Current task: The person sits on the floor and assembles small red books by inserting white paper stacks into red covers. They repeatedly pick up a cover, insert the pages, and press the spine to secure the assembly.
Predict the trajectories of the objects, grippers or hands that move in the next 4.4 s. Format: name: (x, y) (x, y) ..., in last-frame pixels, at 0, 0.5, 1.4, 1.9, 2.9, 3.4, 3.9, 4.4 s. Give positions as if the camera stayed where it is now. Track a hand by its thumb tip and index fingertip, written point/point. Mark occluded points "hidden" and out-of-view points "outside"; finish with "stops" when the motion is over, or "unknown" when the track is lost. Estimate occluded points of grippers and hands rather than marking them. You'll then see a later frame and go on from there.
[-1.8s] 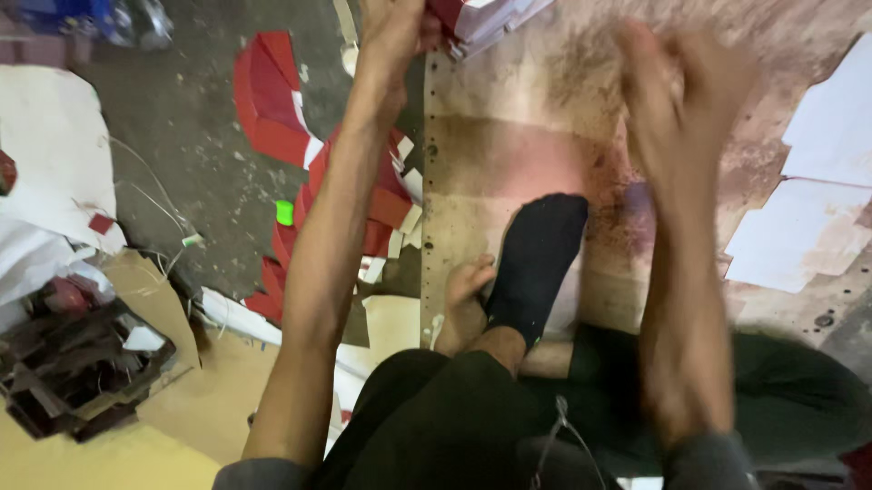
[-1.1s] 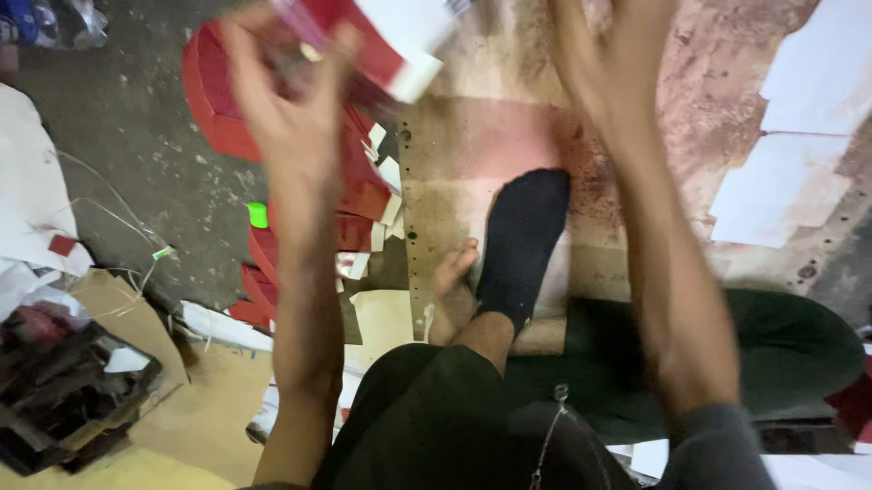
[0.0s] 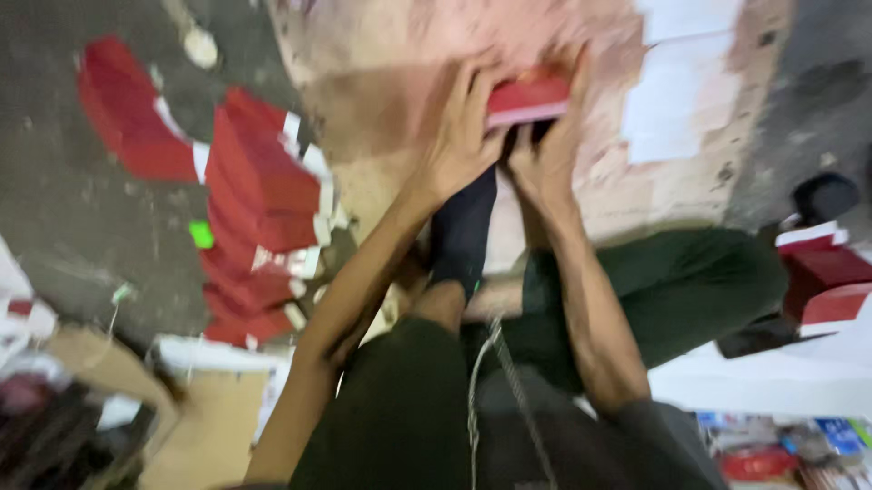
stack of red and white card blanks: (527, 98) (517, 132) (544, 147) (524, 137) (542, 140) (541, 134) (560, 138) (618, 118)
left hand: (504, 132)/(514, 83) (497, 142)/(501, 106) (527, 176)/(527, 156) (524, 159)/(514, 132) (510, 166)/(500, 151) (510, 164)/(497, 146) (530, 161)/(518, 155) (578, 142)/(580, 107)
right hand: (527, 120)/(588, 68) (524, 131)/(546, 110) (572, 173)/(572, 153) (552, 159)/(564, 154) (616, 146)/(618, 135) (612, 146)/(623, 127) (566, 157)/(576, 151) (596, 143)/(681, 129)

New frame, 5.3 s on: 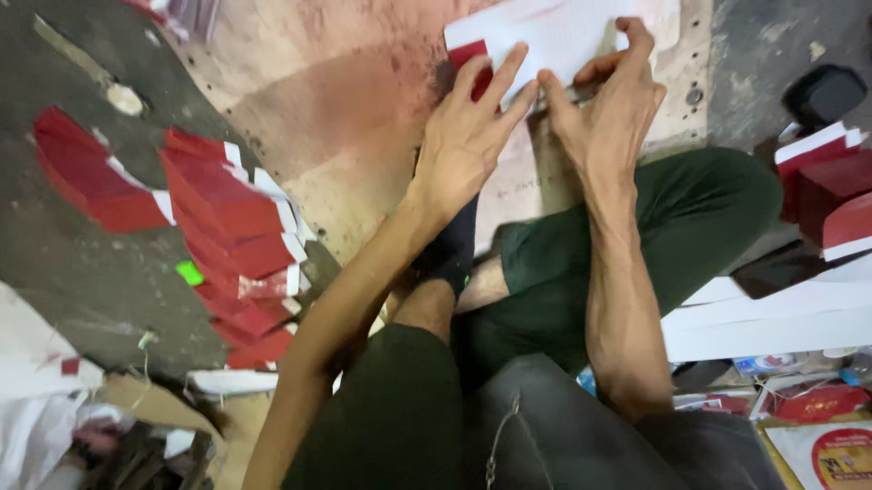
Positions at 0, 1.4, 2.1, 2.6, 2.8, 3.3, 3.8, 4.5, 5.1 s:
round dark pounding stone: hidden hidden hidden hidden hidden outside (567, 69) (629, 67) (680, 99)
left hand: (492, 129)/(531, 81) (509, 121)/(539, 69) (528, 102)/(563, 45) (517, 111)/(560, 45) (529, 100)/(553, 36) (537, 101)/(528, 17) (524, 121)/(503, 16) (527, 111)/(563, 54) (517, 91)/(545, 17)
right hand: (549, 78)/(622, 21) (577, 74)/(677, 9) outside outside outside outside (568, 96)/(622, 40) (610, 63)/(650, 5) (644, 92)/(685, 40)

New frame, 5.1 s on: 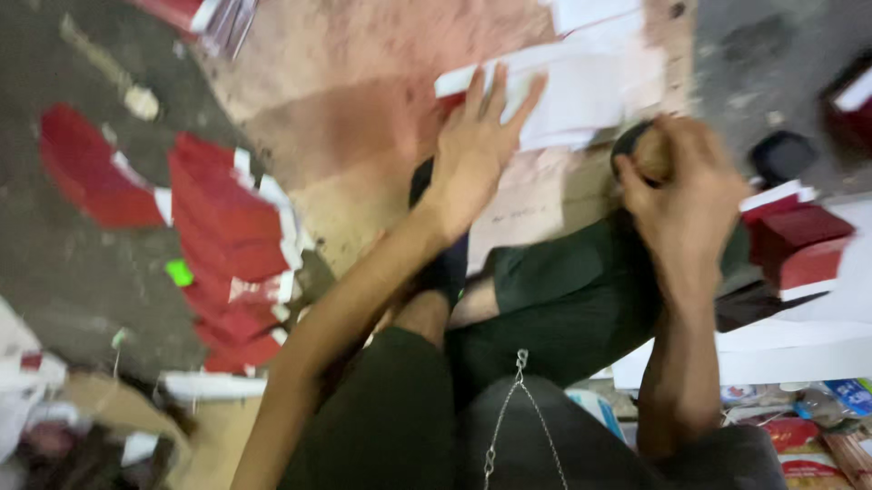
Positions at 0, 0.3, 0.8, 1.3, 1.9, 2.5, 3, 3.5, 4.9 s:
stack of red and white card blanks: (531, 98) (531, 98) (531, 98) (531, 98) (531, 98) (531, 98) (531, 98) (536, 111) (553, 111)
round dark pounding stone: (646, 152) (527, 143) (533, 89) (549, 133) (622, 105) (626, 101) (556, 123) hidden hidden
left hand: (507, 138)/(532, 79) (501, 163)/(480, 73) (494, 167)/(481, 85) (499, 151)/(495, 62) (512, 146)/(541, 116) (507, 150)/(543, 117) (505, 148)/(492, 61) (498, 131)/(515, 84) (530, 121)/(547, 36)
right hand: (615, 145)/(647, 105) (521, 150)/(550, 109) (519, 126)/(541, 80) (537, 127)/(556, 86) (596, 108)/(618, 72) (591, 97)/(645, 65) (537, 120)/(586, 85) unknown

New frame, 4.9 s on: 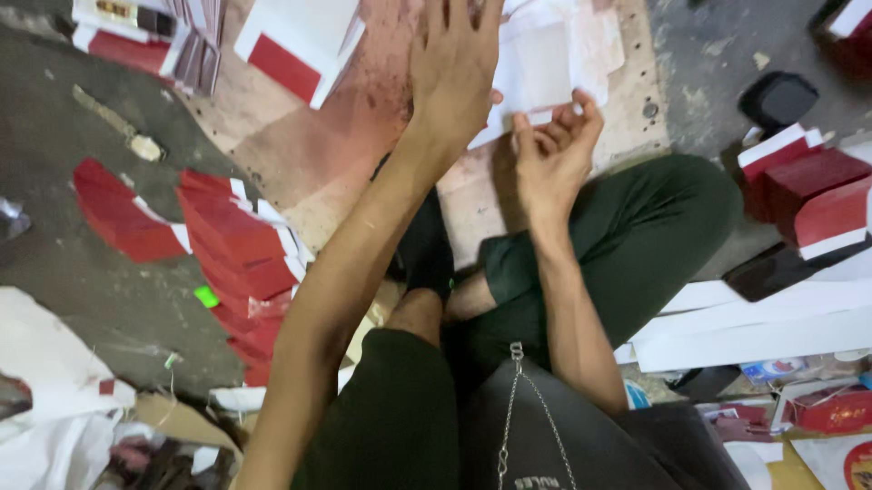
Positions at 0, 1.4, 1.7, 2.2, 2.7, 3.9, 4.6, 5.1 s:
stack of red and white card blanks: (515, 79) (391, 185) (331, 165) (376, 176) (376, 186) (369, 153) (365, 163) (387, 170)
left hand: (494, 93)/outside (421, 190)/(411, 149) (374, 199)/(355, 139) (395, 190)/(386, 150) (372, 167)/(376, 158) (400, 159)/(394, 163) (394, 167)/(384, 135) (405, 186)/(406, 178)
right hand: (521, 118)/(568, 96) (444, 178)/(473, 137) (501, 224)/(500, 213) (462, 169)/(461, 150) (461, 153)/(449, 138) (458, 155)/(459, 131) (470, 167)/(467, 144) (474, 167)/(468, 151)

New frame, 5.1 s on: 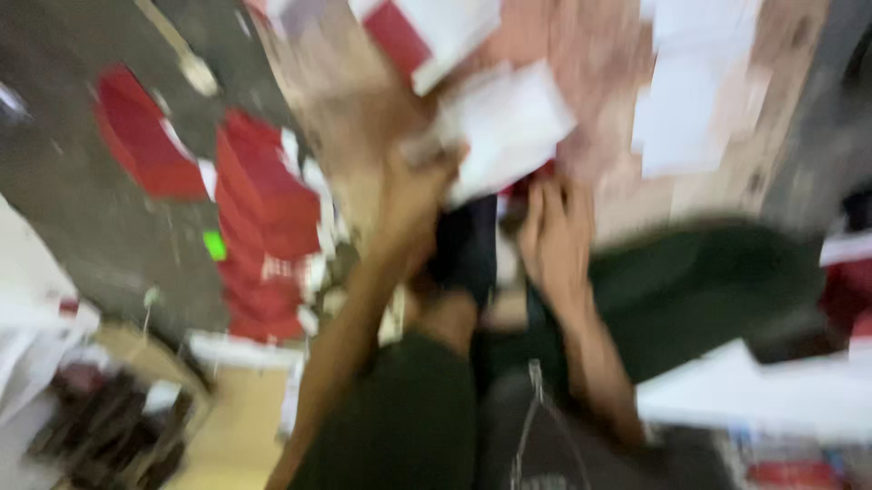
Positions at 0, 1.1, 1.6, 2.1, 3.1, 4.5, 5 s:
stack of red and white card blanks: (497, 129) (489, 101) (504, 124) (512, 132) (493, 120) (490, 118) (488, 114)
left hand: (471, 150)/(468, 140) (462, 127)/(453, 88) (447, 83)/(444, 63) (479, 113)/(470, 84) (462, 110)/(447, 85) (468, 137)/(453, 119) (470, 114)/(443, 75)
right hand: (555, 145)/(551, 126) (543, 138)/(535, 122) (546, 138)/(548, 114) (554, 145)/(556, 122) (540, 132)/(545, 100) (537, 155)/(537, 123) (533, 157)/(538, 125)

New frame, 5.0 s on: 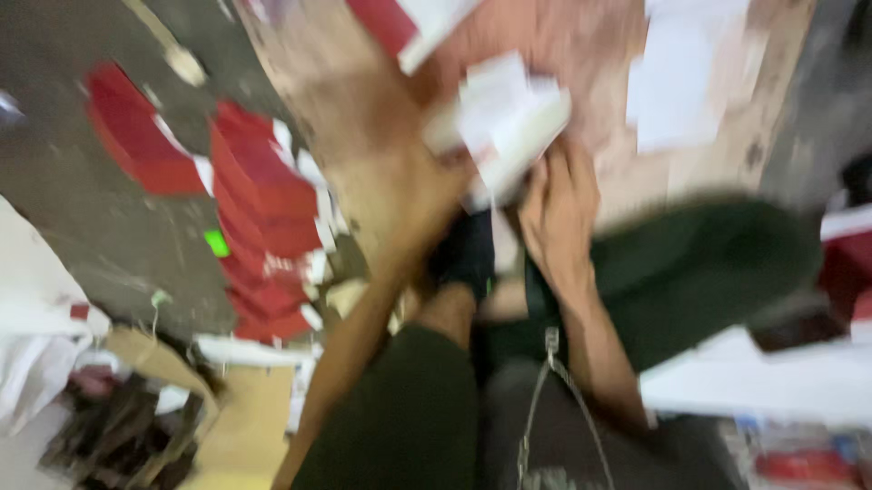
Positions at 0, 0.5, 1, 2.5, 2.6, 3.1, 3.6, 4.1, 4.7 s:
stack of red and white card blanks: (501, 125) (507, 112) (493, 103) (490, 99) (490, 110) (465, 98) (478, 102) (484, 103) (493, 123)
left hand: (485, 124)/(462, 88) (477, 148)/(464, 122) (477, 144)/(458, 117) (482, 131)/(461, 104) (483, 130)/(459, 98) (475, 125)/(459, 103) (456, 128)/(430, 97) (478, 112)/(456, 79) (469, 139)/(452, 120)
right hand: (542, 168)/(549, 138) (546, 164)/(553, 139) (537, 161)/(544, 136) (535, 180)/(544, 145) (539, 171)/(546, 139) (528, 184)/(537, 153) (554, 296)/(548, 261) (515, 170)/(528, 132) (520, 178)/(531, 151)

